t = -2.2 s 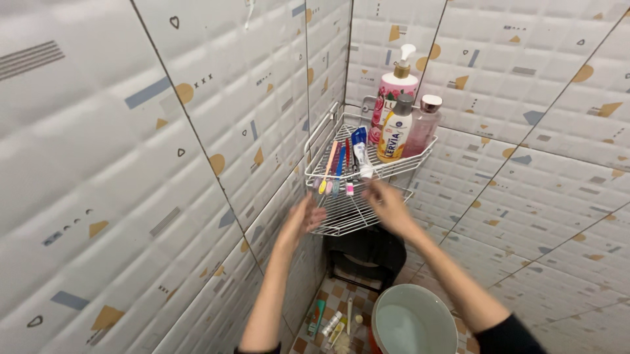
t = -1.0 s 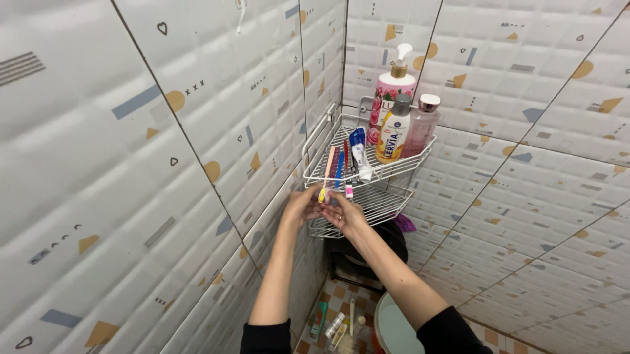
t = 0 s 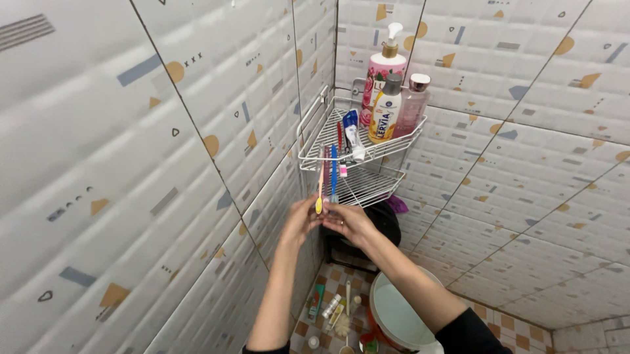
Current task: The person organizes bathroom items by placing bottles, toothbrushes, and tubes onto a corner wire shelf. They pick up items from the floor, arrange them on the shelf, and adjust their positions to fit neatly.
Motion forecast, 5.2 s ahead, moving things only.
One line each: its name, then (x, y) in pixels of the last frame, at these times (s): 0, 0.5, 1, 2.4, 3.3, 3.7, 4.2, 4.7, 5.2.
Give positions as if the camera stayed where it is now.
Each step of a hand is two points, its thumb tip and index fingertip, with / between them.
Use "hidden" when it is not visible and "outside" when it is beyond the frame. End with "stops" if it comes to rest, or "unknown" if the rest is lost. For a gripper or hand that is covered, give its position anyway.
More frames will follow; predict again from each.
bunch of colorful toothbrushes: (327, 178) (328, 202) (331, 210) (333, 198) stops
left hand: (314, 195)/(323, 202) (319, 228)/(327, 227) (324, 225)/(332, 227) (325, 204)/(331, 209) (331, 220)/(333, 220) (328, 223)/(326, 230) (322, 221)/(331, 225) stops
right hand: (328, 204)/(325, 209) (332, 235)/(327, 238) (336, 233)/(332, 237) (333, 211)/(330, 213) (338, 212)/(335, 217) (338, 213)/(341, 220) (337, 212)/(343, 218) (337, 209)/(343, 214) (344, 200)/(349, 199)

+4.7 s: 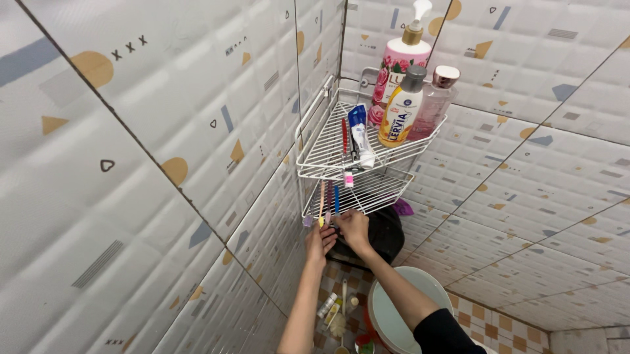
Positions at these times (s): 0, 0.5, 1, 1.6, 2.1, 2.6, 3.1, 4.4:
red toothbrush with pink head: (346, 149) (346, 149) (339, 151) (367, 217) (342, 201) (340, 200) stops
small black razor: (353, 151) (353, 151) (353, 151) (353, 151) (353, 151) (353, 151) (353, 151) (340, 143)
left hand: (315, 220)/(328, 224) (315, 222)/(328, 229) (316, 226)/(315, 232) (314, 219)/(317, 223) (315, 219)/(326, 222) (316, 220)/(327, 225) (313, 220)/(325, 226) (317, 252)/(320, 250)
right hand: (333, 216)/(340, 221) (342, 210)/(348, 207) (339, 179)/(337, 187) (379, 258)/(377, 262) (342, 222)/(349, 227) (338, 224)/(346, 228) (336, 228)/(344, 223) (339, 132)/(348, 134)

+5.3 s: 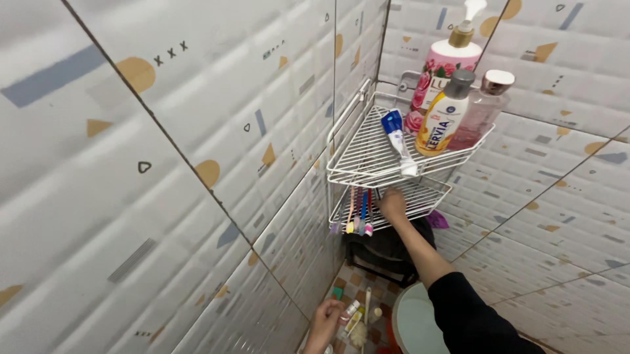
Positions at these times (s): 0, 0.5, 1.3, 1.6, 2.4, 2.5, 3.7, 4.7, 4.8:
blue and white toothpaste tube: (399, 143) (399, 143) (388, 136) (399, 107) (415, 254) (416, 251) (394, 207) stops
left hand: (340, 303)/(345, 303) (341, 306)/(345, 303) (331, 313)/(336, 309) (342, 295)/(348, 294) (371, 231)/(381, 228) (372, 232)/(381, 229) (370, 234)/(374, 235) (348, 225)/(353, 227) (350, 224)/(354, 227)
right hand: (374, 200)/(384, 195) (376, 205)/(383, 206) (392, 139)/(391, 138) (404, 120)/(409, 115) (420, 281)/(425, 264) (423, 278)/(427, 260) (396, 231)/(403, 225) stops

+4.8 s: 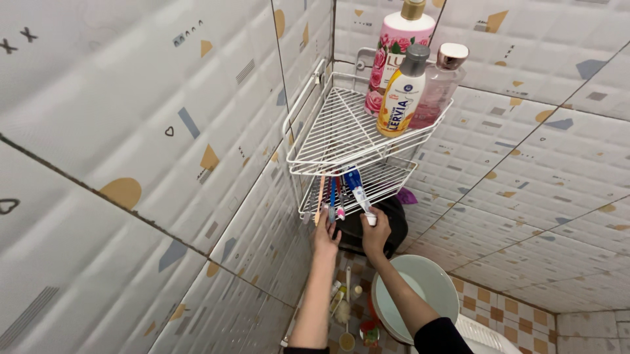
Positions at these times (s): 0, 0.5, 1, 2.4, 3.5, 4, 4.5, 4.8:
blue and white toothpaste tube: (360, 195) (360, 195) (360, 194) (358, 194) (356, 192) (351, 185) (356, 182) (348, 178)
left hand: (323, 210)/(327, 212) (325, 218)/(320, 220) (325, 225)/(317, 221) (326, 233)/(323, 223) (334, 216)/(329, 213) (338, 220)/(332, 217) (341, 234)/(334, 221) (324, 270)/(318, 262)
right hand: (364, 214)/(371, 208) (364, 214)/(372, 208) (363, 213)/(371, 208) (361, 216)/(369, 208) (357, 213)/(366, 210) (351, 209)/(361, 198) (351, 210)/(362, 202) (358, 211)/(363, 201)

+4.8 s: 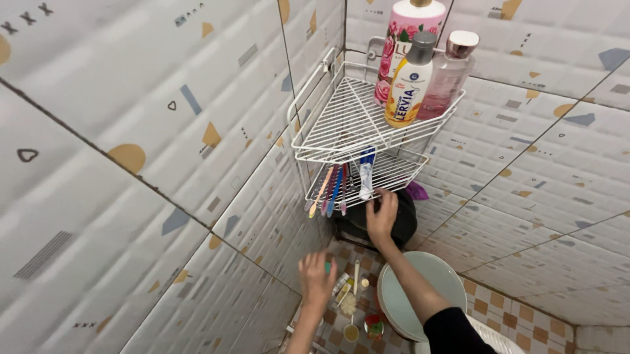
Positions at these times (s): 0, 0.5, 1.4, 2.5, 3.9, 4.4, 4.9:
left hand: (332, 260)/(327, 251) (302, 323)/(296, 319) (294, 326)/(290, 317) (292, 340)/(287, 331) outside (308, 337)/(302, 324) (313, 331)/(305, 315)
right hand: (370, 202)/(376, 192) (344, 181)/(347, 169) (346, 191)/(356, 176) (358, 181)/(366, 164) outside/(379, 344) (343, 317)/(342, 308) (315, 282)/(307, 273)

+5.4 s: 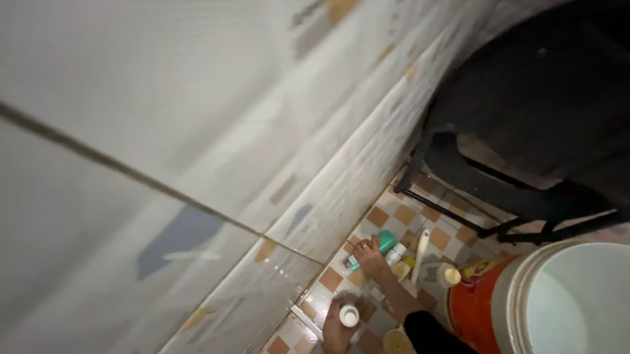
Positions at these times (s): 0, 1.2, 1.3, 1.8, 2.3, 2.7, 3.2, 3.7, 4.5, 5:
green tube: (370, 250) (510, 212) (546, 206) (387, 306) (359, 292) (338, 282) stops
white bottle with blue label: (348, 316) (394, 279) (385, 287) (379, 289) (356, 266) (364, 268) (397, 264) (428, 275) hidden hidden
whitish bottle with gold cap: (441, 274) (441, 274) (441, 274) (441, 274) (441, 274) (441, 274) (437, 264) (448, 250) hidden hidden
left hand: (362, 321)/(346, 294) (377, 260)/(374, 255) (370, 267)/(367, 261) (370, 289)/(363, 271) (360, 280)/(351, 257) (363, 284)/(354, 263) (372, 271)/(369, 256) (389, 281)/(374, 261) unknown
right hand: (357, 257)/(354, 243) (455, 226)/(467, 200) (465, 221)/(483, 197) (367, 283)/(377, 277) (335, 287)/(342, 278) (339, 291)/(345, 279) (423, 258)/(438, 242) (451, 260)/(487, 237) unknown

